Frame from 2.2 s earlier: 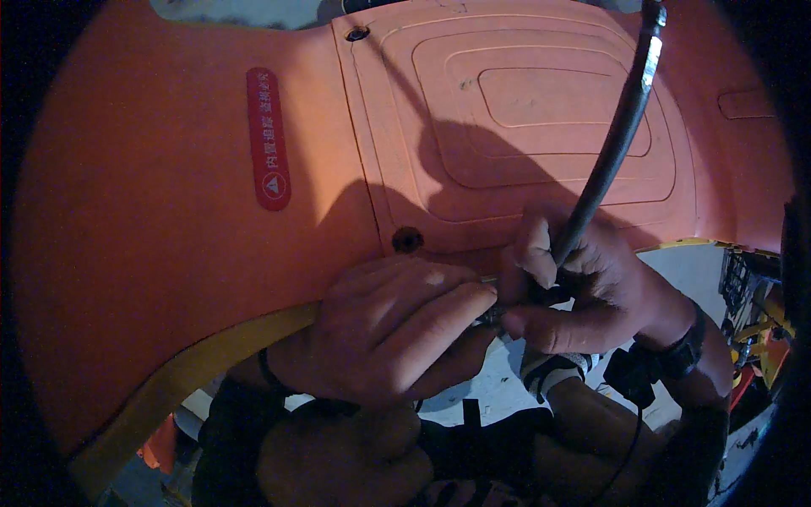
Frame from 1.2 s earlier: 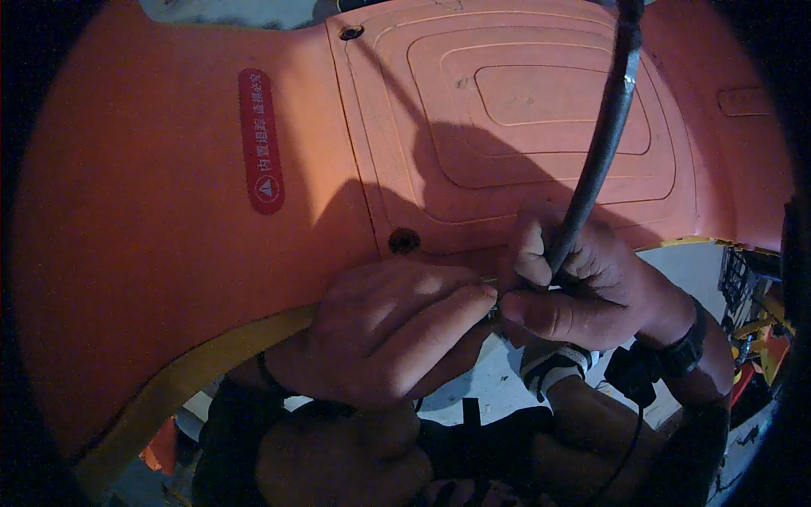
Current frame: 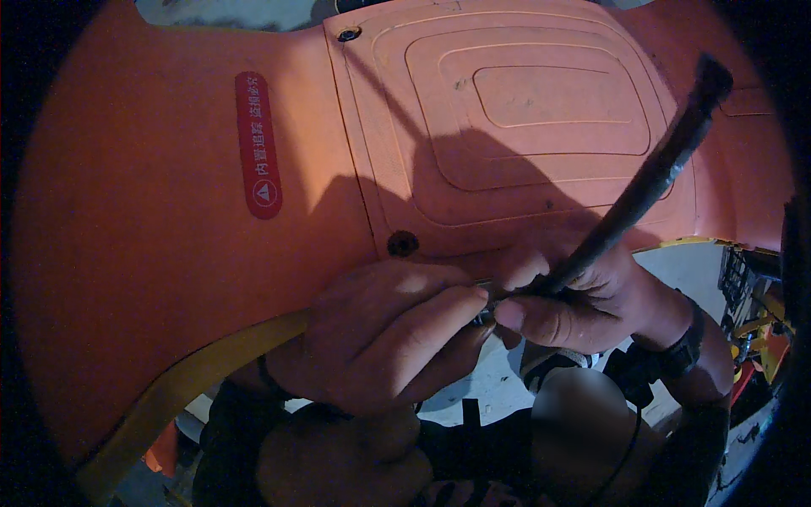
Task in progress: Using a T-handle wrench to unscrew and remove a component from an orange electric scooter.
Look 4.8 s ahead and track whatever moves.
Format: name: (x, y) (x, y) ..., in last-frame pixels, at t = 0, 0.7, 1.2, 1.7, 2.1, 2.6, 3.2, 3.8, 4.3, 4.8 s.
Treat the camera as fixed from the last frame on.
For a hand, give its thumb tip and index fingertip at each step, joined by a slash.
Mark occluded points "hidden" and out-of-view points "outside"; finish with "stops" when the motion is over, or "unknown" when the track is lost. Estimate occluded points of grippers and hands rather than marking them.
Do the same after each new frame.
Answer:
black metal T-handle wrench: (627, 210) (639, 230) (640, 224) (629, 213) (632, 206) (627, 200) (614, 178) (621, 180) (623, 189) (623, 195)
right hand: (506, 321)/(509, 310) (510, 323)/(499, 305) (510, 319)/(496, 306) (505, 313)/(501, 311) (506, 309)/(502, 301) (505, 307)/(498, 285) (505, 295)/(502, 281) (508, 295)/(512, 281) (507, 300)/(511, 291) (502, 316)/(503, 301)

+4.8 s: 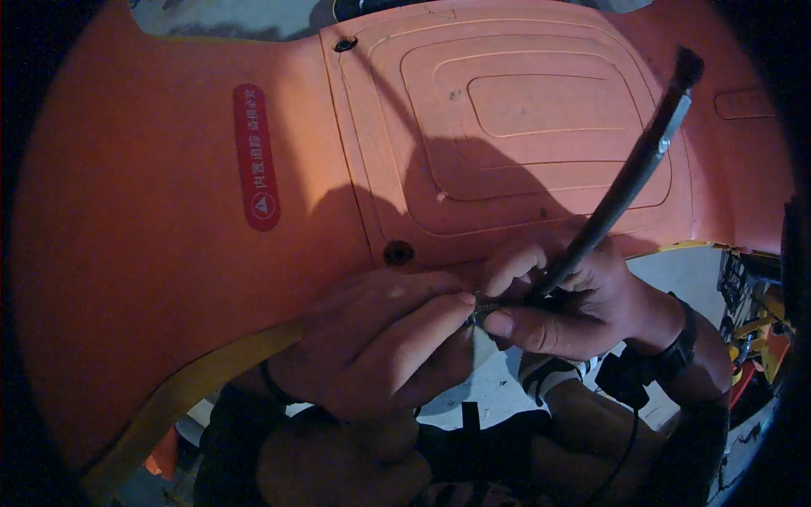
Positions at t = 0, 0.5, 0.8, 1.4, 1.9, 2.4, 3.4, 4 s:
black metal T-handle wrench: (616, 202) (621, 207) (629, 218) (631, 218) (626, 219) (616, 210) (620, 216) (635, 226)
left hand: (462, 331)/(467, 294) (468, 335)/(456, 294) (468, 338)/(460, 298) (466, 332)/(457, 297) (464, 337)/(455, 297) (467, 331)/(449, 294) (464, 327)/(453, 295) (465, 333)/(457, 290)
right hand: (497, 321)/(498, 306) (495, 317)/(499, 306) (493, 319)/(502, 315) (492, 320)/(491, 307) (490, 315)/(490, 306) (490, 315)/(481, 297) (486, 321)/(484, 310) (491, 323)/(482, 306)

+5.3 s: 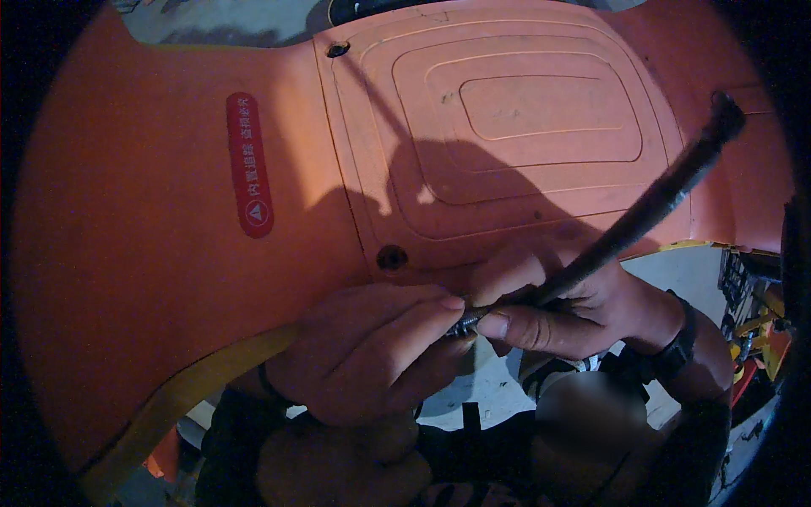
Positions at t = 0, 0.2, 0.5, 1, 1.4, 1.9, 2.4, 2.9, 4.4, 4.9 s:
black metal T-handle wrench: (629, 228) (635, 248) (632, 245) (630, 229) (614, 215) (633, 261) (418, 191) (378, 173) (394, 203) (404, 207)
left hand: (457, 339)/(448, 299) (458, 341)/(456, 299) (457, 341)/(463, 299) (462, 336)/(463, 296) (455, 334)/(448, 295) (452, 334)/(457, 305) (389, 295)/(385, 255) (350, 242)/(334, 212) (379, 268)/(347, 235) (373, 261)/(340, 230)
right hand: (488, 328)/(487, 315) (484, 335)/(482, 316) (485, 333)/(485, 316) (486, 331)/(485, 316) (484, 324)/(476, 305) (484, 335)/(485, 324) (441, 311)/(448, 275) (396, 271)/(405, 235) (400, 305)/(411, 262) (408, 317)/(411, 279)

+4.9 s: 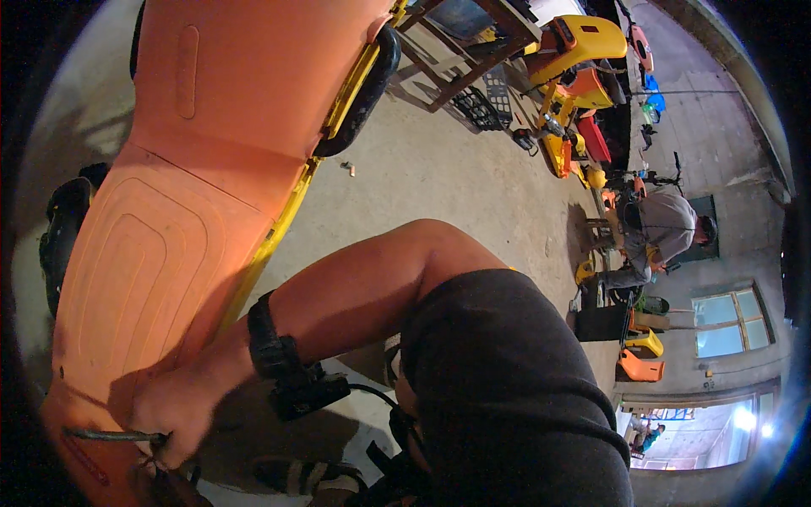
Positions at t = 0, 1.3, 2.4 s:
black metal T-handle wrench: (120, 436) (128, 428) (59, 303)
left hand: (167, 458)/(144, 456) (221, 487)/(197, 484) (285, 484)/(260, 468)
right hand: (173, 480)/(164, 459) (155, 461)/(176, 452) (94, 371)/(106, 356)

